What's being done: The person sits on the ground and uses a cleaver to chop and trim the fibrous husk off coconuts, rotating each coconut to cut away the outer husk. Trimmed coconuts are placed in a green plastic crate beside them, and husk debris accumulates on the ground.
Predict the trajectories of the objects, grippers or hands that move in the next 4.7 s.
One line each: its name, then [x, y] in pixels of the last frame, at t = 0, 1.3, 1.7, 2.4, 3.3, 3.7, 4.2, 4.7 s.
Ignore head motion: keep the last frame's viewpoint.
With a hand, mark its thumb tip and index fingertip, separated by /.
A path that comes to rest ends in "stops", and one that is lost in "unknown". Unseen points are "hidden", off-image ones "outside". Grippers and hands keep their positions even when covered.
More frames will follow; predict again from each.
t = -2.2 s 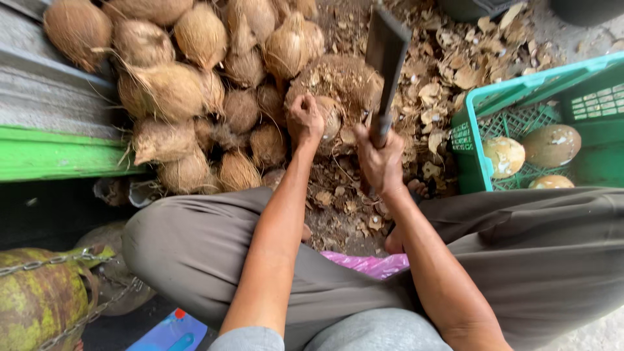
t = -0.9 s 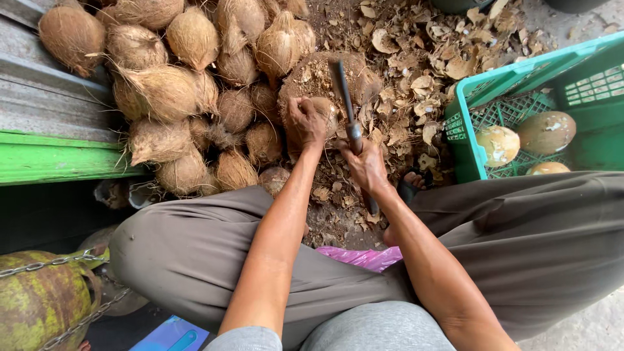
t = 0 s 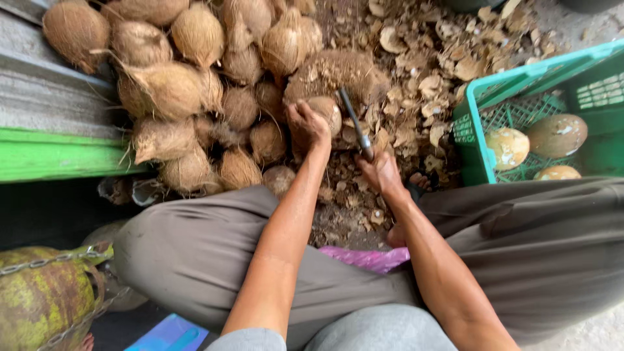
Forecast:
cleaver with wooden handle: [363, 139] [352, 132] [354, 126] [386, 105] [368, 116] [361, 122] [367, 126] [374, 114]
left hand: [300, 99]/[303, 105] [301, 90]/[304, 101] [302, 90]/[303, 104] [318, 88]/[315, 99] [308, 87]/[311, 101] [307, 86]/[310, 100] [304, 88]/[309, 106] [304, 91]/[307, 90]
right hand: [360, 158]/[363, 164] [348, 151]/[350, 158] [355, 146]/[359, 155] [373, 130]/[377, 146] [351, 144]/[359, 158] [349, 140]/[348, 153] [354, 140]/[363, 157] [360, 136]/[373, 141]

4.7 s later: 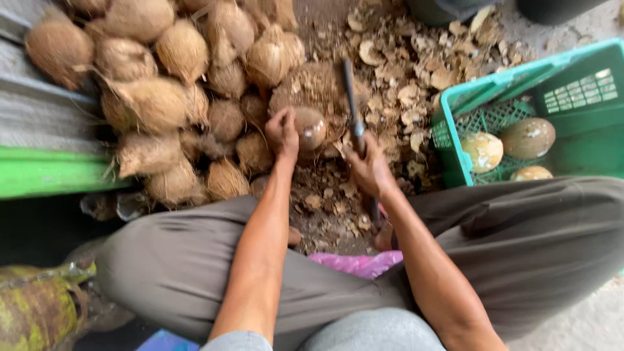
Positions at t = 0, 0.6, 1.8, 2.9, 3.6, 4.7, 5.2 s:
cleaver with wooden handle: [357, 125] [359, 120] [347, 140] [346, 142] [348, 135] [340, 153] [385, 116]
left hand: [289, 104]/[292, 103] [289, 102]/[295, 117] [284, 96]/[289, 108] [293, 112]/[297, 116] [291, 112]/[295, 115] [298, 112]/[293, 115] [310, 120]/[297, 106]
right hand: [345, 146]/[358, 150] [345, 150]/[344, 158] [340, 166]/[354, 175] [348, 167]/[352, 169] [338, 154]/[349, 168] [330, 171]/[340, 180] [375, 138]/[376, 147]

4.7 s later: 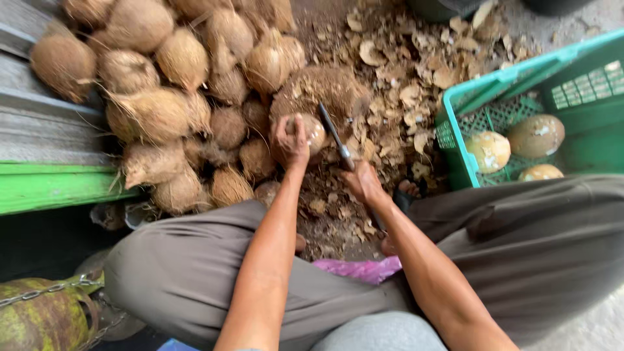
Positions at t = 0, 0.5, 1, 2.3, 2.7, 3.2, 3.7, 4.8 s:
cleaver with wooden handle: [343, 150] [388, 112] [342, 144] [336, 143] [341, 135] [335, 151] [349, 128] [337, 143]
left hand: [299, 110]/[294, 113] [312, 118]/[298, 104] [299, 99]/[293, 114] [290, 95]/[291, 113] [289, 96]/[288, 108] [308, 102]/[291, 114] [285, 103]/[288, 112] [288, 103]/[289, 114]
right hand: [334, 169]/[344, 177] [378, 134]/[380, 143] [331, 162]/[343, 176] [332, 159]/[335, 159] [333, 156]/[342, 164] [326, 168]/[329, 172] [342, 152]/[345, 158] [332, 164]/[344, 174]

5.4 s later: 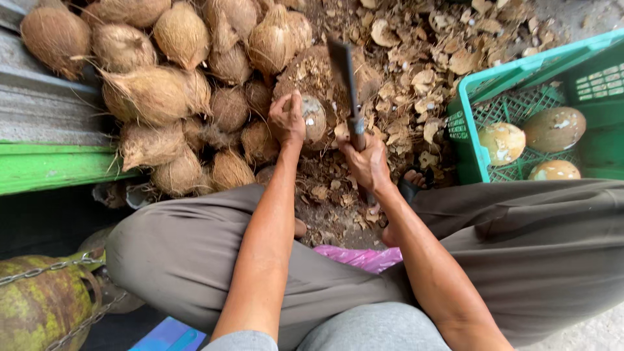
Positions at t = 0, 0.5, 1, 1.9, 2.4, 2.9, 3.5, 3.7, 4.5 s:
cleaver with wooden handle: [355, 119] [347, 126] [345, 131] [339, 134] [351, 131] [347, 139] [347, 134] [353, 120] [355, 137]
left hand: [295, 88]/[298, 97] [293, 90]/[297, 99] [295, 91]/[296, 98] [289, 93]/[288, 106] [295, 102]/[295, 110] [295, 97]/[292, 101] [300, 101]/[296, 105] [298, 102]/[294, 111] [298, 95]/[296, 95]
right hand: [341, 141]/[352, 157] [337, 139]/[345, 152] [335, 155]/[345, 163] [337, 151]/[341, 160] [349, 153]/[355, 160] [348, 164]/[355, 169] [353, 158]/[355, 160] [349, 147]/[352, 155] [355, 157]/[370, 158]

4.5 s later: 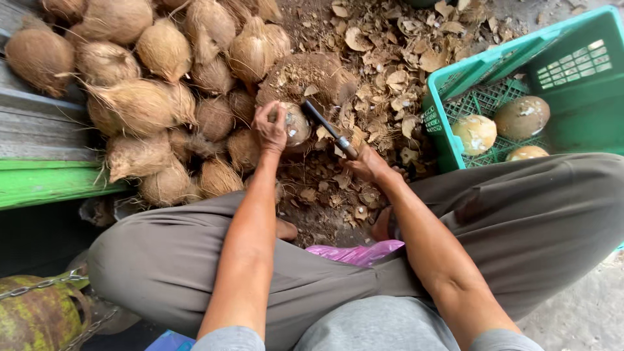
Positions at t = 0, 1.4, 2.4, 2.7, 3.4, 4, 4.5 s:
cleaver with wooden handle: [341, 141] [340, 115] [345, 115] [331, 121] [341, 117] [330, 129] [340, 118]
left hand: [283, 104]/[281, 104] [275, 96]/[275, 108] [272, 95]/[277, 105] [275, 100]/[281, 111] [280, 100]/[288, 112] stops
right hand: [342, 160]/[357, 161] [335, 138]/[343, 145] [328, 133]/[336, 149] [325, 141]/[334, 155] [331, 136]/[344, 151] [325, 144]/[335, 160] [329, 141]/[340, 154]

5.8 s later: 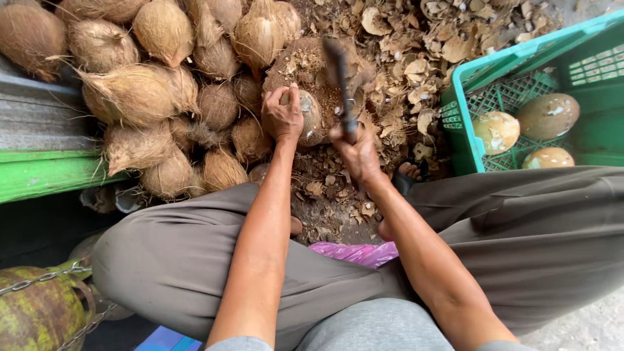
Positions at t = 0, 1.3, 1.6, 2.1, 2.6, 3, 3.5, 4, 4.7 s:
cleaver with wooden handle: [348, 117] [335, 127] [360, 102] [336, 131] [327, 132] [332, 129] [394, 91] [378, 81] [344, 110]
partly shelled coconut: [299, 113] [295, 114] [298, 114] [293, 116] [286, 108] [282, 105] [274, 102] [296, 111] [303, 111]
left hand: [292, 84]/[292, 95] [285, 85]/[291, 97] [276, 86]/[283, 100] [273, 82]/[282, 96] [290, 94]/[260, 99] [295, 95]/[259, 88] [272, 90]/[261, 81] [314, 107]/[292, 89] [281, 89]/[290, 101]
right hand: [333, 141]/[341, 151] [335, 153]/[344, 157] [346, 128]/[357, 140] [334, 155]/[340, 163] [325, 154]/[327, 161] [329, 146]/[340, 156] [393, 109]/[387, 106] [364, 107]/[371, 109] [337, 131]/[344, 140]

